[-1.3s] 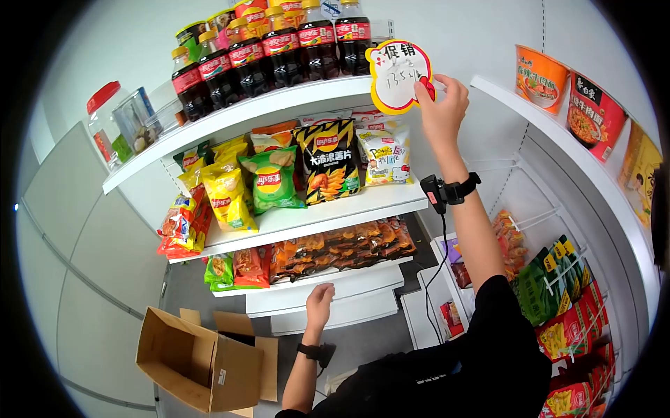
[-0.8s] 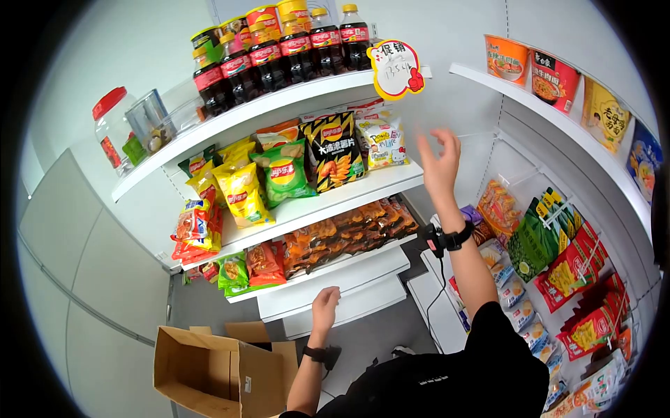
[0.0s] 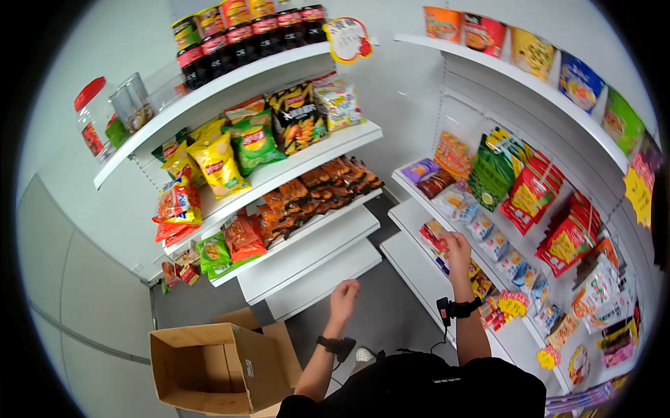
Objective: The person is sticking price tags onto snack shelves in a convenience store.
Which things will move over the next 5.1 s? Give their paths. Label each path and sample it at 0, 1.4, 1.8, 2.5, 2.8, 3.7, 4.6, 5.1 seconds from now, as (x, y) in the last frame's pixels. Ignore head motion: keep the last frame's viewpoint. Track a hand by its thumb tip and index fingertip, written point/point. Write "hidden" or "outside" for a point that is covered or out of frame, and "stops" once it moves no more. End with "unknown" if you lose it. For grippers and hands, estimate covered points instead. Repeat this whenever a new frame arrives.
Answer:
round white promo price tag 6.68: (579, 363) (579, 363) (579, 363) (579, 363) (577, 359) (589, 363) (577, 383) (574, 393)
left hand: (356, 283)/(358, 283) (434, 400)/(436, 400) outside outside/(508, 417) outside outside (544, 408)/(541, 407) (568, 396)/(566, 395)
right hand: (447, 234)/(444, 236) (525, 386)/(520, 385) (535, 413)/(532, 411) (574, 385)/(574, 382) (573, 368)/(572, 367) (585, 371)/(583, 369) (583, 383)/(582, 383) (582, 393)/(580, 391)

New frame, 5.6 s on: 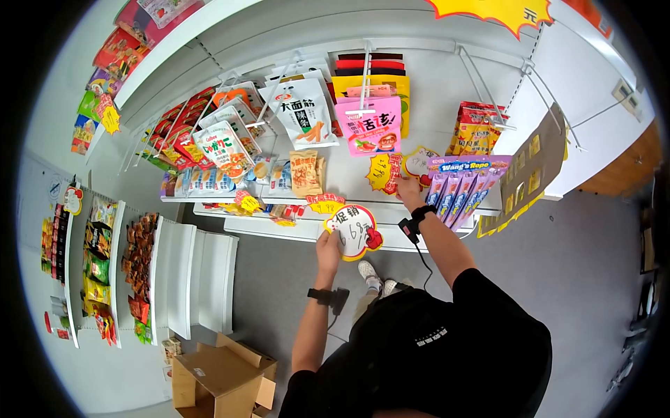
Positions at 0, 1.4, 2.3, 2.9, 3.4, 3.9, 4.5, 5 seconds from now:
round white promo price tag 6.68: (353, 231) (386, 204) (372, 200) (365, 232) (354, 261) (324, 304) (287, 357) (255, 374)
yellow starburst price tag 29.98: (385, 172) (379, 170) (368, 170) (362, 183) (358, 208) (316, 244) (268, 328) (240, 339)
left hand: (336, 231)/(340, 234) (379, 177)/(375, 180) (358, 169)/(356, 176) (351, 199)/(348, 204) (345, 230)/(343, 221) (303, 278)/(285, 263) (265, 339)/(263, 333) (237, 359)/(241, 357)
right hand: (394, 178)/(395, 181) (384, 172)/(382, 166) (384, 161)/(380, 167) (384, 166)/(383, 173) (370, 187)/(365, 200) (328, 234)/(322, 230) (265, 329)/(263, 327) (252, 344)/(254, 340)

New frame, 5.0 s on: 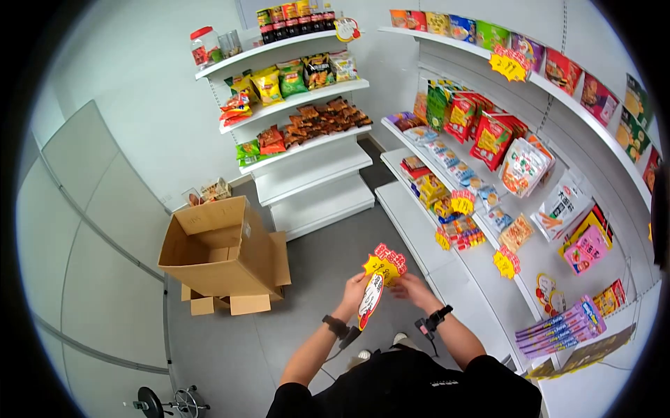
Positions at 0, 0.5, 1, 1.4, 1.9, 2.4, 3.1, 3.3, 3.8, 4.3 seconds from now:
round white promo price tag 6.68: (370, 300) (363, 253) (356, 213) (342, 205) (299, 194) (276, 186) (260, 165) stops
yellow starburst price tag 29.98: (385, 264) (375, 222) (367, 185) (349, 178) (307, 168) (278, 145) (226, 57) stops
left hand: (371, 274)/(377, 276) (366, 235)/(369, 239) (361, 198)/(363, 203) (339, 189)/(342, 190) (295, 181)/(300, 180) (270, 175)/(273, 174) (252, 157)/(255, 156) (250, 157)/(254, 156) (247, 159)/(251, 159) (248, 159)/(252, 163)
right hand: (395, 279)/(392, 278) (388, 237)/(385, 236) (375, 200)/(373, 200) (357, 189)/(356, 191) (314, 177)/(315, 180) (287, 151)/(287, 151) (232, 61)/(233, 63) (230, 61)/(232, 63) (230, 63)/(239, 65) (240, 91)/(244, 98)

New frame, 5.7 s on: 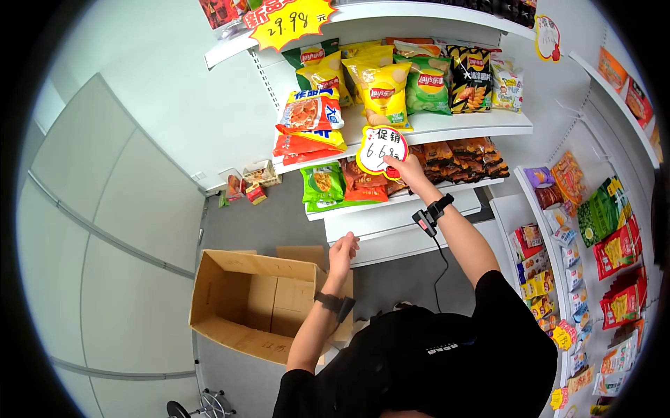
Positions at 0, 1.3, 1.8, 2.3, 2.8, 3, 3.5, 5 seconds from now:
left hand: (349, 234)/(359, 244) (347, 239)/(355, 249) (346, 249)/(354, 256) (383, 268)/(388, 277) (430, 307)/(431, 315) (453, 337)/(451, 344) (498, 383)/(493, 387) (553, 395)/(548, 398)
right hand: (385, 159)/(384, 154) (389, 150)/(392, 148) (414, 177)/(414, 182) (461, 256)/(455, 258) (506, 327)/(497, 324) (520, 367)/(512, 363) outside outside

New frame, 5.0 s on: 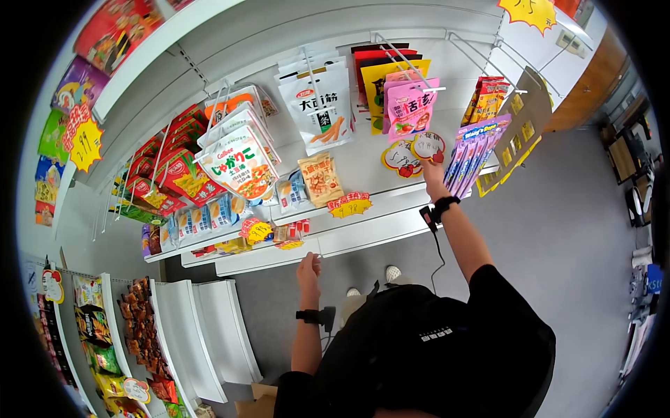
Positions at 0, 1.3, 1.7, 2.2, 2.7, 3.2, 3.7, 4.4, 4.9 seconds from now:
round white promo price tag 59.98: (427, 146) (420, 133) (406, 151) (395, 155) (401, 154) (399, 159) (379, 196) (332, 267) (314, 318)
round white promo price tags 5.98: (401, 157) (401, 157) (401, 157) (414, 160) (408, 163) (410, 161) (385, 194) (340, 270) (303, 339)
left hand: (309, 253)/(316, 257) (331, 252)/(337, 255) (335, 248)/(342, 251) (335, 253)/(342, 258) (336, 255)/(342, 258) (348, 241)/(354, 243) (375, 223)/(372, 217) (330, 274)/(323, 261) (308, 346)/(297, 340)
right hand: (420, 159)/(421, 163) (422, 149)/(426, 150) (418, 155)/(421, 159) (410, 153)/(410, 155) (413, 150)/(414, 152) (418, 157)/(415, 157) (402, 187)/(396, 189) (353, 252)/(349, 251) (333, 308)/(322, 306)

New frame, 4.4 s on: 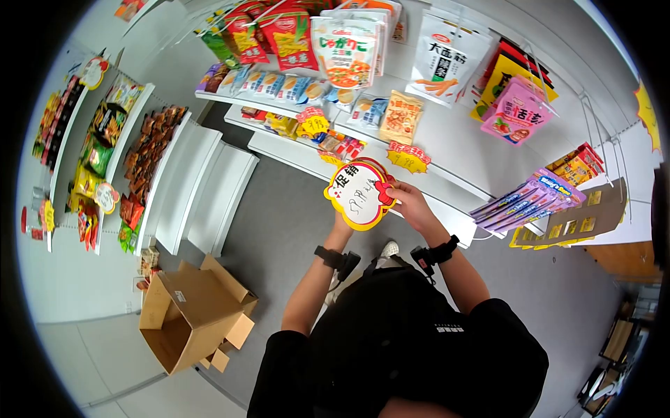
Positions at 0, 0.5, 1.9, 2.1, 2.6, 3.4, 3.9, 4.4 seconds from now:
round white promo price tag 59.98: (360, 191) (311, 222) (206, 198) (204, 175) (191, 153) (146, 111) (142, 104) (141, 103)
round white promo price tags 5.98: (364, 199) (278, 242) (208, 235) (204, 220) (190, 209) (160, 193) (156, 186) (156, 180)
left hand: (354, 196)/(355, 182) (284, 245)/(278, 234) (213, 238)/(208, 232) (210, 224)/(205, 219) (195, 210)/(193, 208) (164, 195)/(162, 194) (158, 187)/(157, 188) (161, 180)/(159, 181)
right hand: (389, 190)/(385, 187) (336, 223)/(327, 215) (214, 193)/(205, 191) (212, 172)/(204, 169) (197, 154)/(197, 150) (148, 111)/(148, 107) (143, 101)/(145, 98) (142, 101)/(148, 95)

